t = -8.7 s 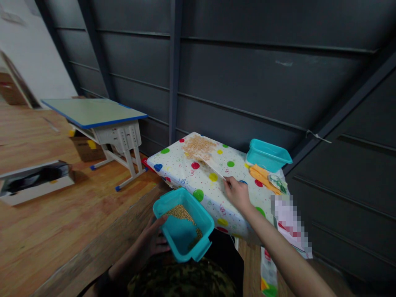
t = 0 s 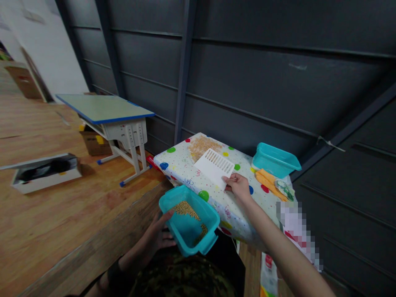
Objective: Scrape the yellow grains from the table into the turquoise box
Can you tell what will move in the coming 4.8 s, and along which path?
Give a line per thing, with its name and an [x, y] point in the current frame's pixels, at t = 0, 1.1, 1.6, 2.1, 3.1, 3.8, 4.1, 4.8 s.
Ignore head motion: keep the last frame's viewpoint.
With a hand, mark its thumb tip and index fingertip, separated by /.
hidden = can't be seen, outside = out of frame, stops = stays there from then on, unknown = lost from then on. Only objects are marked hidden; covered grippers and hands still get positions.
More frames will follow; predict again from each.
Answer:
white slotted plastic scraper: [214, 167] [218, 166] [218, 166] [217, 168] [219, 171] [214, 173] [214, 175] [220, 194]
right hand: [217, 175]/[231, 181] [227, 172]/[233, 180] [225, 172]/[232, 181] [226, 173]/[232, 182] [227, 179]/[233, 188] [224, 180]/[230, 190] [224, 182]/[228, 193] [231, 207]/[234, 219]

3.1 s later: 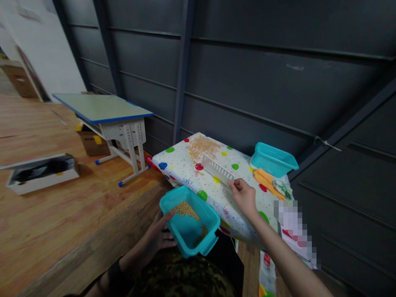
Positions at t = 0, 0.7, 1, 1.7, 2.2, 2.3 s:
white slotted plastic scraper: [218, 171] [213, 172] [212, 175] [219, 194] stops
right hand: [226, 178]/[231, 187] [223, 180]/[228, 190] [223, 182]/[227, 192] [230, 207]/[232, 218] [230, 209]/[233, 221] [230, 213]/[233, 226]

